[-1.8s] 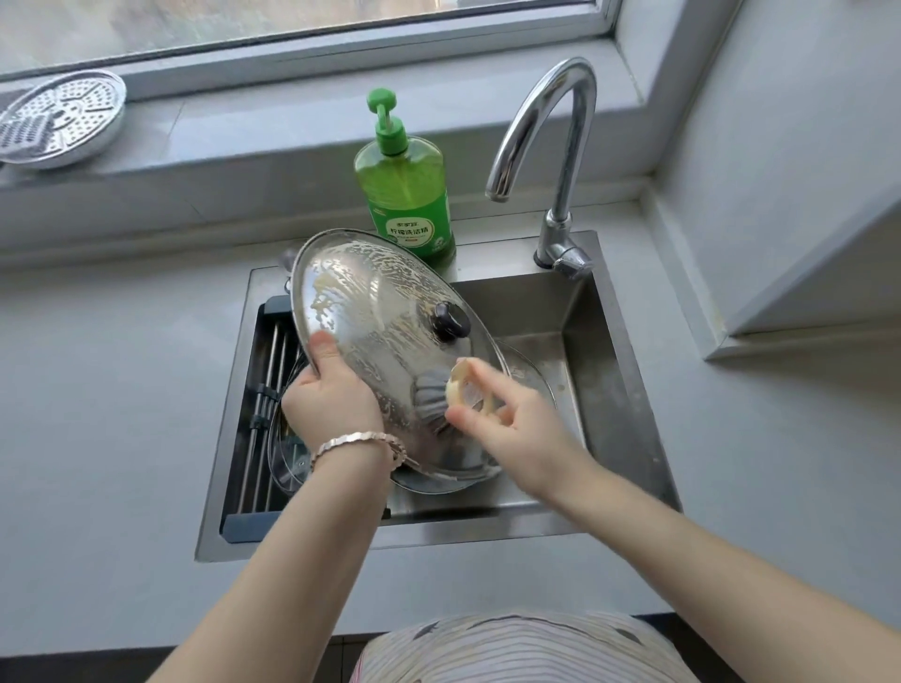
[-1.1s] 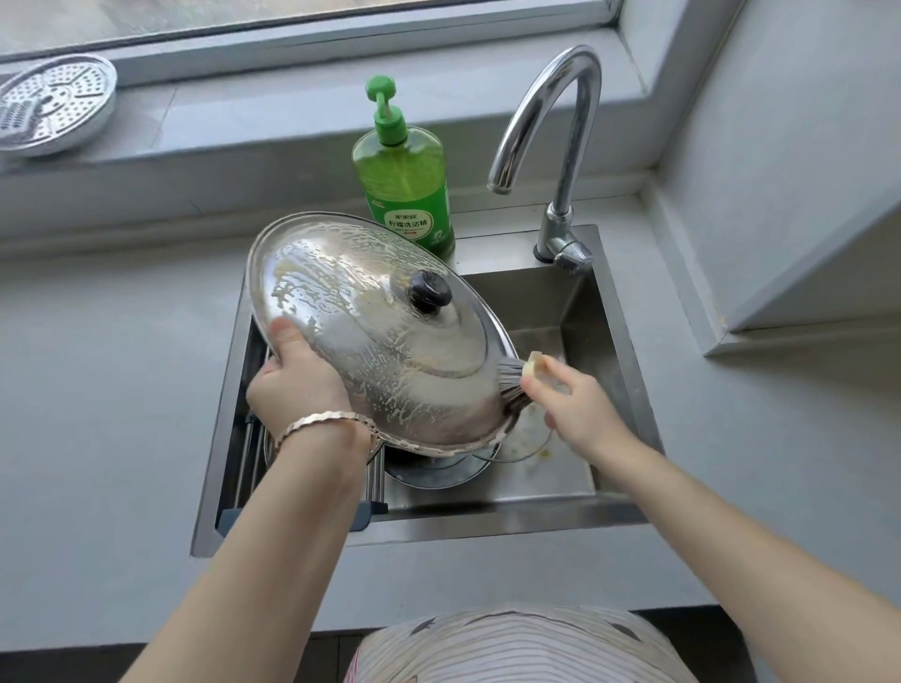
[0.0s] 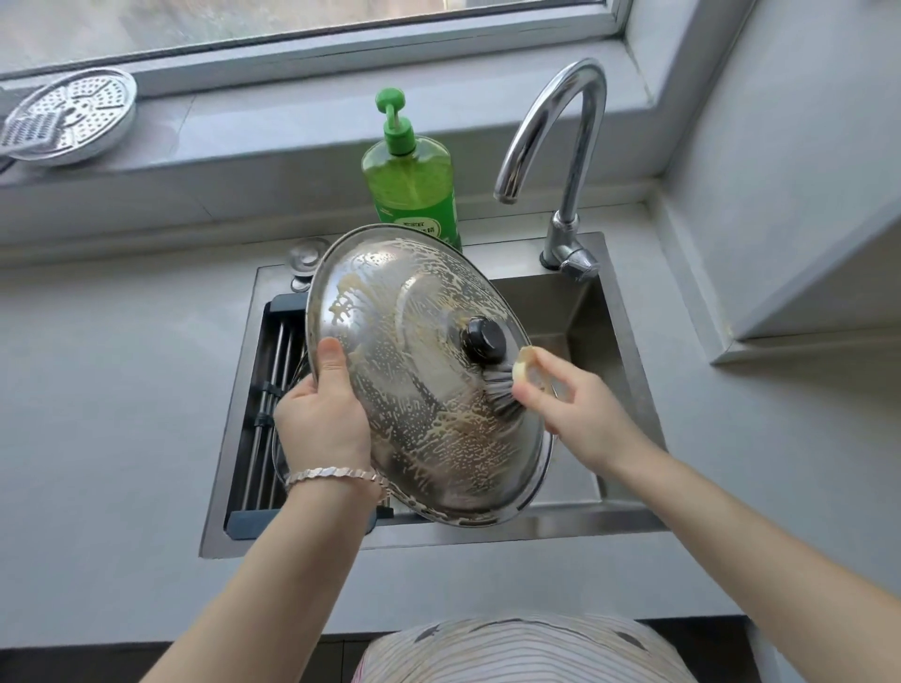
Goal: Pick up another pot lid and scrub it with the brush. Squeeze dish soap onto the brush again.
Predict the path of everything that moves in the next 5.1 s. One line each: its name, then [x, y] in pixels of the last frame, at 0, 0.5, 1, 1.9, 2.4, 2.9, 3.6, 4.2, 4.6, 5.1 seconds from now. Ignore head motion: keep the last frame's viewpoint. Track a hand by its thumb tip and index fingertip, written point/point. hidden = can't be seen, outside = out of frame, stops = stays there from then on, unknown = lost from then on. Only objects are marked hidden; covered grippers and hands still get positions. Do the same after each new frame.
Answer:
steel pot lid with black knob: [429, 372] [449, 394] [456, 409] [440, 395] [479, 389] [530, 372] [510, 412] stops
long-handled dish brush: [521, 380] [533, 346] [552, 356] [535, 333] [580, 392] [587, 351] [484, 395] [474, 415] [530, 354] [565, 267]
glass pot lid with black knob: [294, 447] [294, 447] [294, 447] [294, 447] [294, 447] [294, 447] [298, 367] [282, 379] [206, 222] [387, 251]
left hand: [327, 330]/[355, 389] [364, 339]/[385, 397] [386, 345]/[395, 408] [358, 333]/[381, 383] [439, 329]/[451, 361] [519, 306]/[507, 322] [396, 409]/[369, 397] [346, 408]/[353, 398] [351, 317]/[344, 327] [435, 273]/[418, 316]
right hand: [516, 379]/[515, 347] [527, 348]/[524, 329] [541, 348]/[537, 335] [525, 328]/[523, 319] [543, 393]/[554, 405] [568, 378]/[580, 385] [487, 413]/[492, 396] [483, 431]/[487, 429] [522, 386]/[530, 390] [565, 282]/[554, 271]

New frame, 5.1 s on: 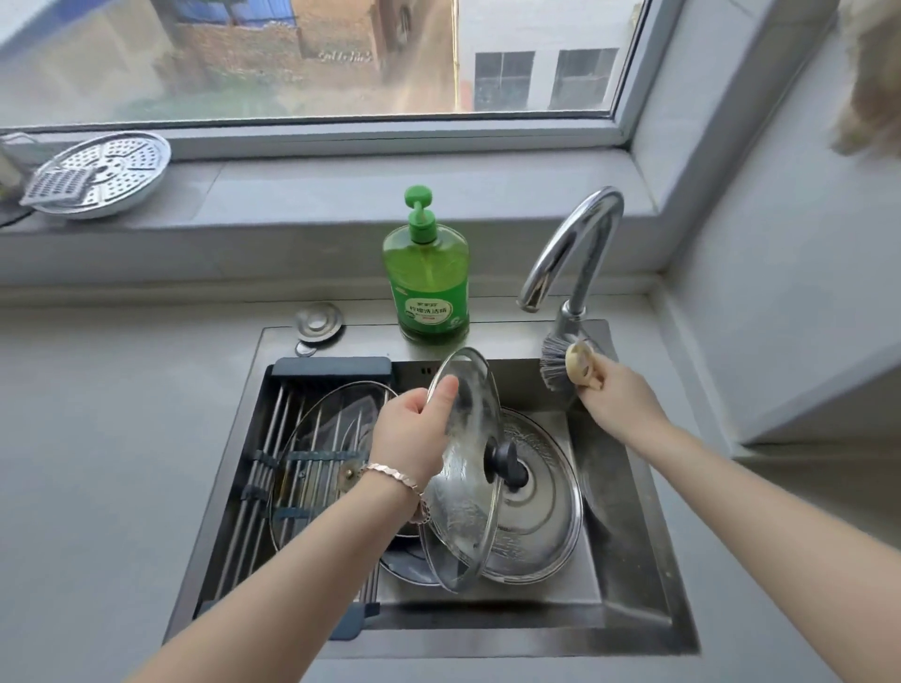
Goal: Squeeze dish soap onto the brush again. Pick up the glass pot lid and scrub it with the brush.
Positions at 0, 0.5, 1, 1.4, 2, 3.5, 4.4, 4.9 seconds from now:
long-handled dish brush: [576, 363] [517, 337] [446, 269] [437, 264] [434, 269] [523, 455] [488, 474] [467, 510]
glass pot lid with black knob: [465, 469] [393, 314] [321, 250] [323, 259] [320, 252] [472, 543] [509, 550] [508, 581]
left hand: [454, 373]/[434, 418] [400, 246]/[378, 291] [383, 204]/[411, 165] [380, 218]/[424, 174] [384, 226]/[419, 177] [442, 454]/[437, 451] [428, 589]/[464, 450] [431, 605]/[483, 474]
right hand: [576, 380]/[565, 366] [506, 358]/[500, 348] [425, 297]/[429, 296] [423, 303]/[416, 296] [427, 303]/[418, 300] [504, 467]/[503, 441] [472, 489]/[467, 453] [452, 541]/[442, 491]

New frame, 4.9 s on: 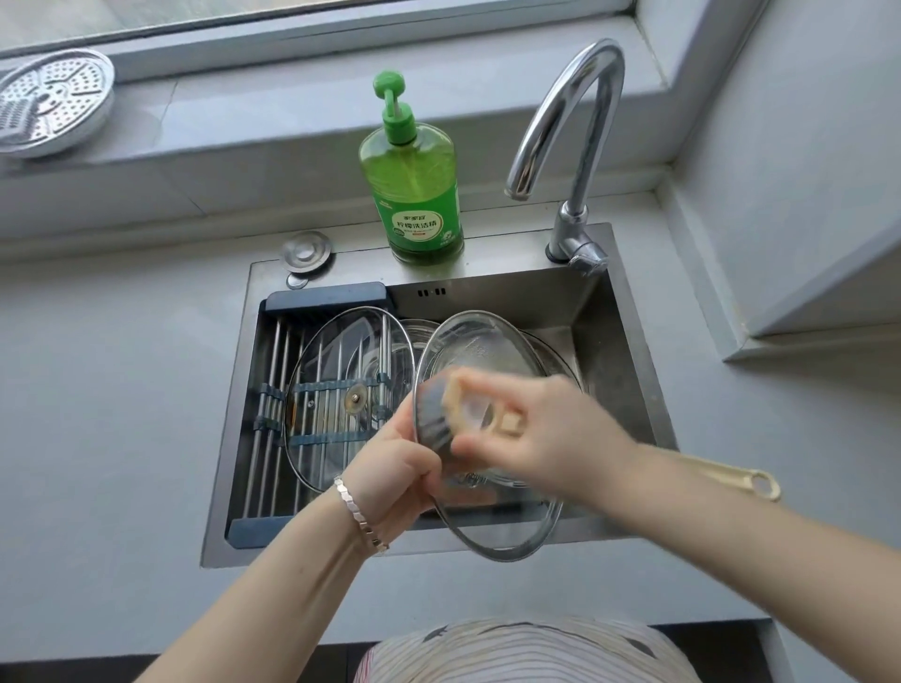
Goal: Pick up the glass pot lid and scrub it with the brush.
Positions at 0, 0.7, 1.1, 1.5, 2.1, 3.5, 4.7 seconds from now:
long-handled dish brush: [465, 408] [483, 351] [562, 302] [536, 326] [484, 363] [545, 424] [462, 424]
glass pot lid with black knob: [490, 439] [474, 425] [489, 425] [487, 423] [491, 410] [420, 370] [440, 361]
left hand: [437, 498]/[481, 376] [421, 488]/[475, 374] [415, 492]/[474, 371] [408, 495]/[466, 365] [423, 485]/[459, 352] [368, 434]/[374, 321] [342, 344]/[414, 358]
right hand: [451, 437]/[439, 393] [470, 373]/[462, 333] [535, 306]/[540, 274] [516, 345]/[512, 303] [471, 387]/[469, 363] [532, 438]/[529, 410] [441, 447]/[434, 380]

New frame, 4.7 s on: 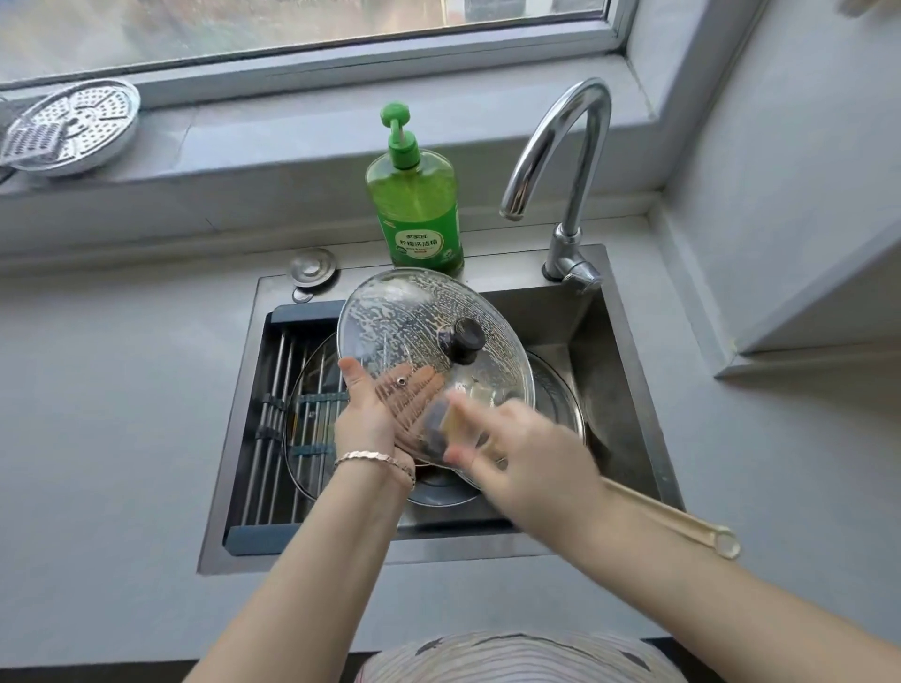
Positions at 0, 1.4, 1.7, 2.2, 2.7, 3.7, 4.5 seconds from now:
long-handled dish brush: [456, 427] [457, 403] [509, 381] [477, 418] [474, 437] [521, 379] [619, 414]
glass pot lid with black knob: [436, 369] [451, 400] [422, 376] [410, 357] [408, 365] [427, 400] [454, 386]
left hand: [344, 350]/[412, 366] [355, 378]/[416, 399] [315, 361]/[385, 380] [295, 353]/[367, 364] [288, 361]/[359, 374] [310, 378]/[377, 394] [334, 371]/[398, 384]
right hand: [435, 448]/[430, 385] [443, 399]/[442, 362] [492, 383]/[497, 380] [467, 421]/[469, 405] [462, 453]/[462, 435] [511, 375]/[511, 382] [599, 366]/[595, 400]

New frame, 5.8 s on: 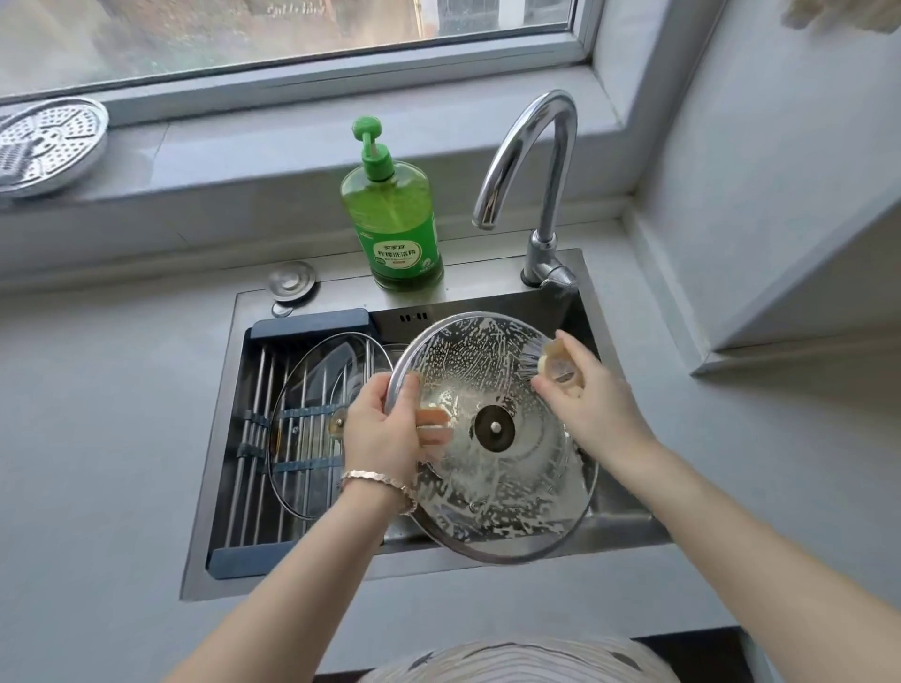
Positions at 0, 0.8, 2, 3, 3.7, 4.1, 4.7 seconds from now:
long-handled dish brush: [553, 363] [486, 450] [466, 401] [461, 399] [528, 393] [494, 458] [578, 377]
glass pot lid with black knob: [493, 437] [500, 483] [512, 489] [483, 473] [459, 453] [451, 450] [435, 435]
left hand: [414, 374]/[418, 391] [429, 463]/[439, 394] [437, 510]/[443, 404] [430, 503]/[422, 398] [416, 495]/[393, 380] [418, 490]/[386, 383] [400, 485]/[337, 393]
right hand: [532, 370]/[553, 320] [485, 471]/[481, 392] [498, 430]/[462, 391] [485, 435]/[457, 397] [547, 428]/[518, 394] [516, 497]/[486, 459] [557, 418]/[575, 366]

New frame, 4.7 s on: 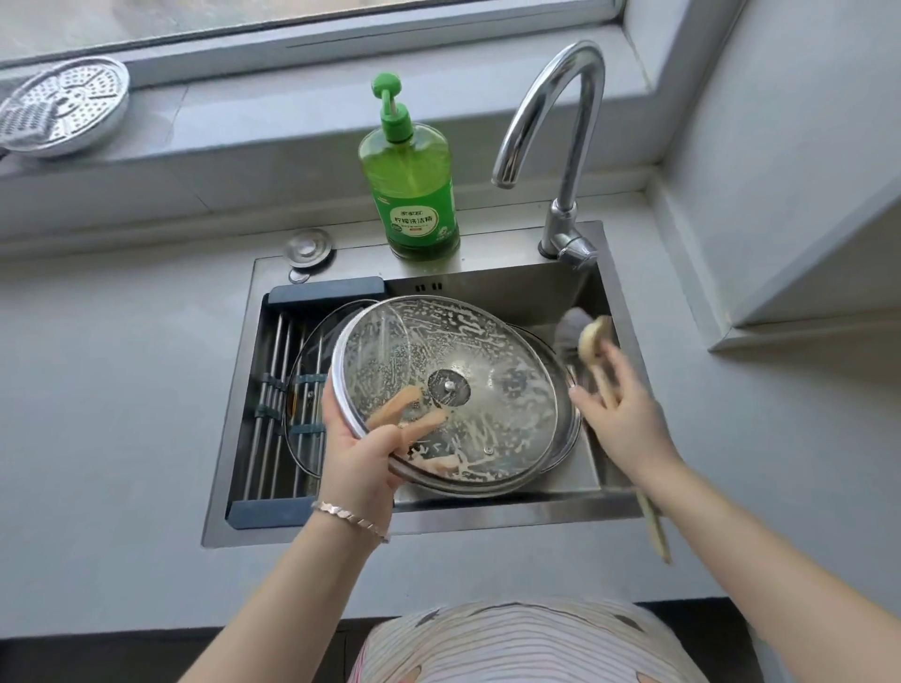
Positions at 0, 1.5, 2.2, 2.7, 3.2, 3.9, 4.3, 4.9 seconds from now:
long-handled dish brush: [593, 345] [467, 394] [456, 369] [514, 363] [489, 403] [529, 384] [516, 465] [535, 377]
glass pot lid with black knob: [448, 394] [491, 437] [499, 449] [477, 425] [469, 419] [458, 420] [461, 419] [472, 415]
left hand: [412, 440]/[352, 351] [433, 489]/[439, 381] [438, 491]/[461, 413] [435, 469]/[425, 369] [430, 467]/[418, 362] [416, 464]/[404, 367] [420, 454]/[412, 368] [447, 421]/[416, 375]
right hand: [570, 385]/[590, 334] [499, 438]/[466, 404] [493, 398]/[458, 366] [542, 390]/[511, 370] [519, 429]/[487, 406] [559, 404]/[526, 388] [545, 481]/[508, 468] [518, 464]/[537, 434]

